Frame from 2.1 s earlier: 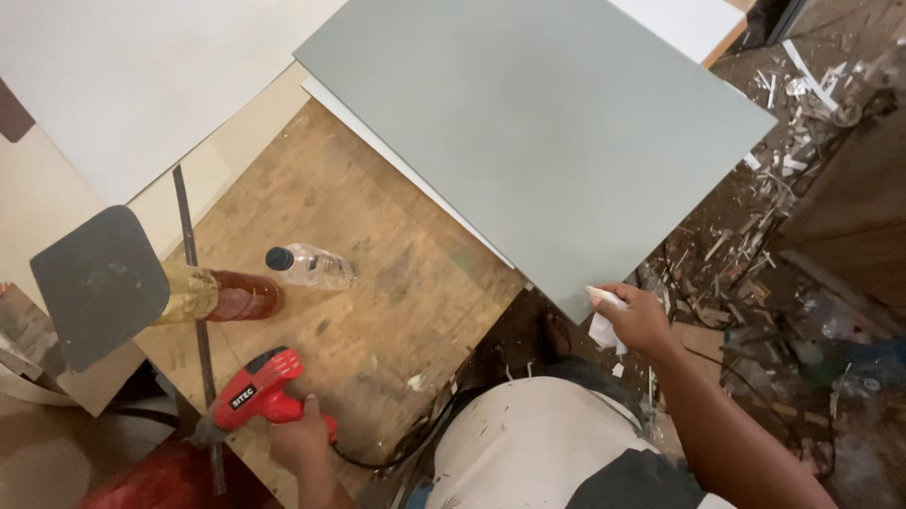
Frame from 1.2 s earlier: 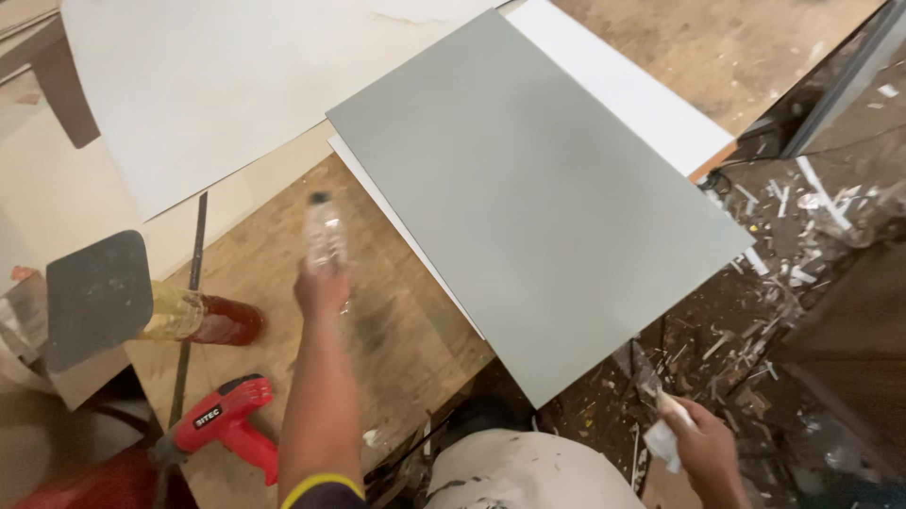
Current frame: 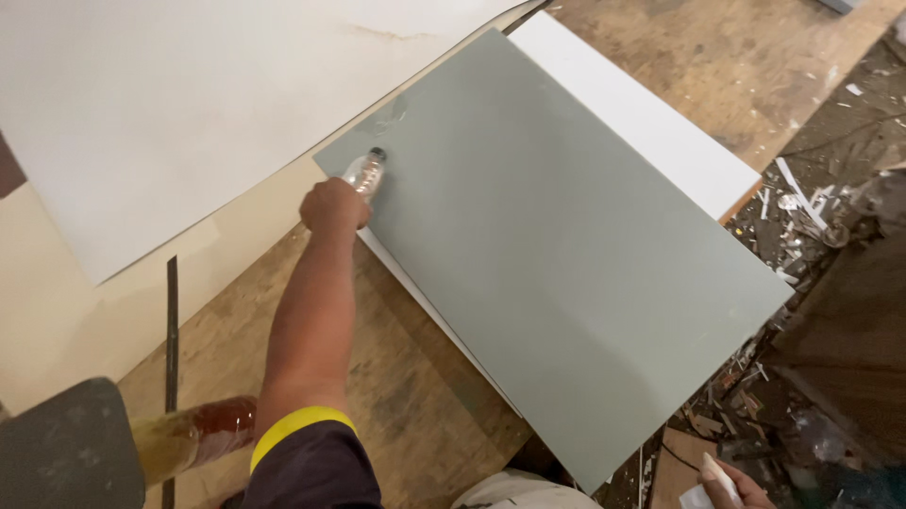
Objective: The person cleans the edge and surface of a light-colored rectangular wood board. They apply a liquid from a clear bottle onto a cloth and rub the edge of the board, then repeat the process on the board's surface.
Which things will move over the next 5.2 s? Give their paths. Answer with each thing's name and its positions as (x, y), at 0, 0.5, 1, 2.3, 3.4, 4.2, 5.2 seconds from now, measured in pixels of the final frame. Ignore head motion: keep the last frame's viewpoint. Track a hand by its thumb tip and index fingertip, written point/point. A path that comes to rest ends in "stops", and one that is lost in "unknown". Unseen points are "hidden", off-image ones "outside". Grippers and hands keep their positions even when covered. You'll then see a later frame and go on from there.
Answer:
clear plastic bottle with black cap: (364, 177) (410, 138) (449, 131) (565, 264) (564, 391) (513, 486) outside
white cloth: (711, 486) (713, 502) (717, 508) outside outside outside outside
left hand: (367, 213)/(342, 198) (409, 178)/(392, 161) (438, 170)/(427, 150) (549, 289)/(521, 264) (541, 409)/(515, 379) outside/(464, 494) outside
right hand: (702, 462)/(711, 465) (707, 483)/(714, 485) (712, 486)/(722, 492) (701, 506)/(711, 498) outside (649, 500)/(650, 475) (589, 494)/(588, 470)

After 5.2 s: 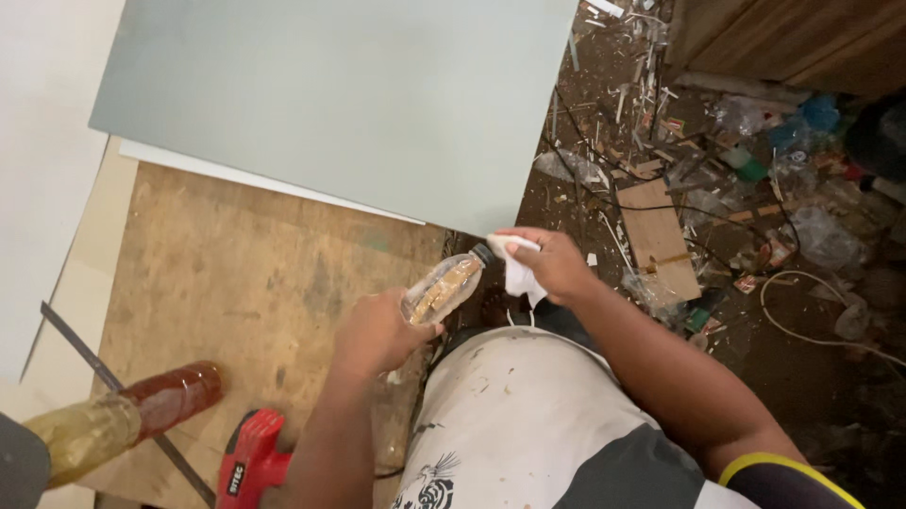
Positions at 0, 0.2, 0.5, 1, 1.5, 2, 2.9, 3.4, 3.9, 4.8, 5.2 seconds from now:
clear plastic bottle with black cap: (443, 287) (441, 285) (446, 282) (418, 276) (270, 290) stops
white cloth: (520, 267) (514, 276) (509, 281) (516, 285) (524, 283) (507, 280) (521, 314) (539, 312) (531, 302) (555, 310) (530, 318)
left hand: (440, 333)/(409, 316) (432, 328)/(400, 316) (425, 325)/(396, 313) (410, 328)/(388, 296) (318, 290)/(284, 279) (437, 298)/(434, 286) (473, 290)/(477, 305) (420, 281)/(426, 302) (481, 314)/(479, 304) (478, 303)/(466, 327) (500, 297)/(496, 296)
right hand: (509, 247)/(502, 231) (502, 260)/(495, 241) (498, 263)/(491, 245) (509, 257)/(492, 247) (520, 252)/(499, 242) (497, 253)/(484, 247) (523, 282)/(505, 273) (539, 283)/(528, 271) (531, 275)/(514, 263) (563, 275)/(542, 263) (536, 288)/(518, 272)

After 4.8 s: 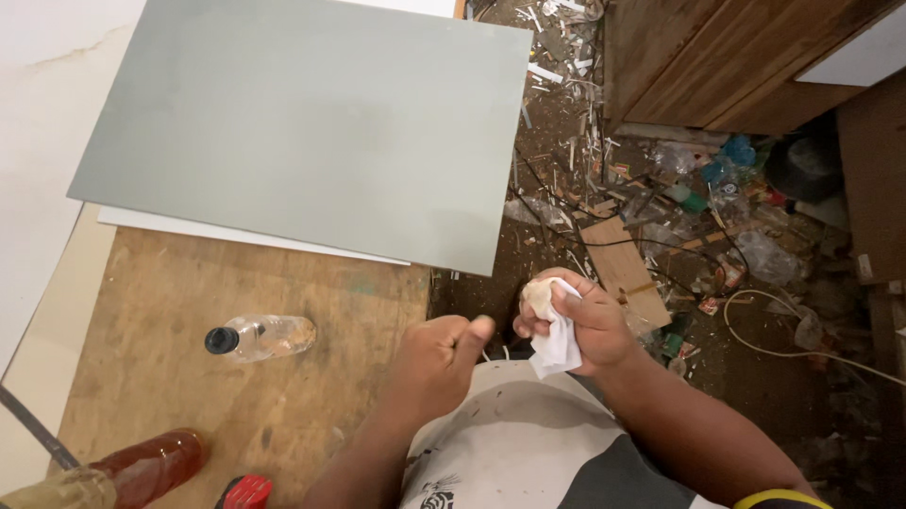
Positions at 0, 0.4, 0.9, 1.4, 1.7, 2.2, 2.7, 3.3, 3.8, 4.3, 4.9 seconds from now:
white cloth: (552, 325) (530, 333) (545, 328) (462, 250) (469, 262) (456, 221) (439, 256) (488, 269) (508, 277) (504, 274) (513, 209)
left hand: (483, 321)/(471, 349) (503, 312)/(498, 313) (427, 318)/(428, 329) (338, 203)/(303, 203) stops
right hand: (554, 291)/(534, 283) (531, 308)/(512, 296) (528, 315)/(531, 301) (473, 264)/(459, 257) (474, 272)/(473, 254) (468, 243)/(458, 237) (451, 261)/(439, 257) (490, 274)/(478, 270) (503, 278)/(504, 273) (499, 263)/(498, 259) (509, 206)/(512, 207)

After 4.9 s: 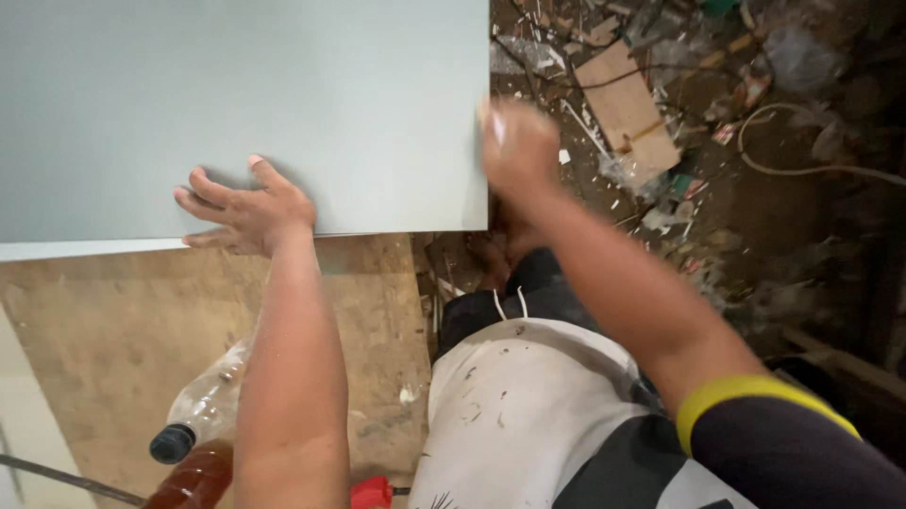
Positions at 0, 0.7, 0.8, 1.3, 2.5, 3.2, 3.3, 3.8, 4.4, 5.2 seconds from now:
white cloth: (494, 124) (484, 209) (484, 198) (492, 129) (471, 142) (438, 85) (423, 136) outside (505, 191) (489, 169)
left hand: (252, 165)/(198, 175) (248, 152)/(193, 172) (248, 149)/(195, 171) (245, 145)/(188, 166) (252, 142)/(191, 165) (251, 139)/(190, 164) (251, 141)/(190, 166) (259, 143)/(194, 166) (247, 140)/(186, 163) (244, 139)/(184, 162)
right hand: (489, 121)/(493, 119) (482, 201)/(479, 197) (481, 186)/(480, 185) (486, 120)/(485, 123) (467, 133)/(466, 135) (438, 96)/(437, 96) (432, 123)/(429, 122) (413, 10)/(410, 4) (498, 182)/(502, 178) (483, 159)/(485, 161)

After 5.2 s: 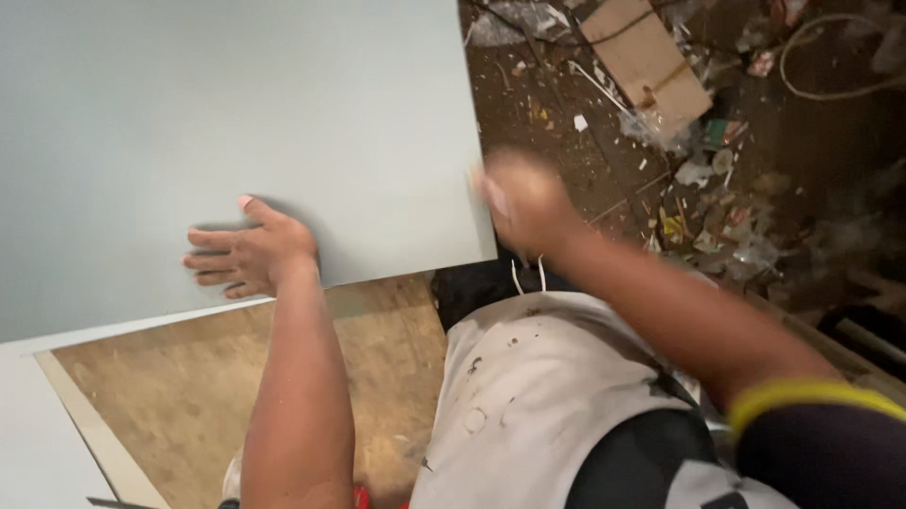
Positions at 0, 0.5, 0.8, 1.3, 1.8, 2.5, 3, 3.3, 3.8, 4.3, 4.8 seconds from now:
white cloth: (490, 189) (499, 270) (484, 154) outside (424, 51) (428, 22) outside outside outside outside outside
left hand: (241, 202)/(191, 235) (244, 203)/(191, 236) (246, 202)/(190, 236) (242, 206)/(194, 241) (250, 209)/(197, 242) (248, 203)/(190, 236) (149, 188)/(116, 249) (144, 185)/(112, 246) stops
right hand: (481, 181)/(484, 180) (494, 260)/(488, 255) (483, 161)/(480, 156) outside (425, 45)/(421, 45) (425, 4)/(419, 13) outside outside outside outside outside

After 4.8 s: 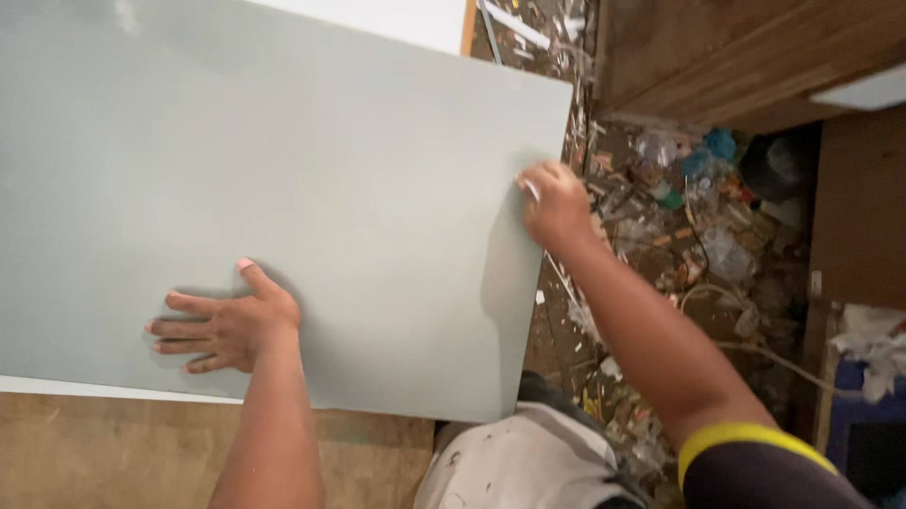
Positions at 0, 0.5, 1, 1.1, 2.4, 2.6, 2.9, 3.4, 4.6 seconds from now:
white cloth: (529, 187) (539, 150) (539, 190) (538, 160) (528, 193) (533, 174) (536, 167) (493, 219) (532, 113)
right hand: (533, 186)/(524, 177) (542, 157)/(530, 153) (535, 184)/(526, 178) (541, 172)/(526, 164) (529, 192)/(522, 189) (535, 179)/(526, 176) (537, 176)/(531, 175) (496, 211)/(491, 207) (534, 121)/(522, 129)

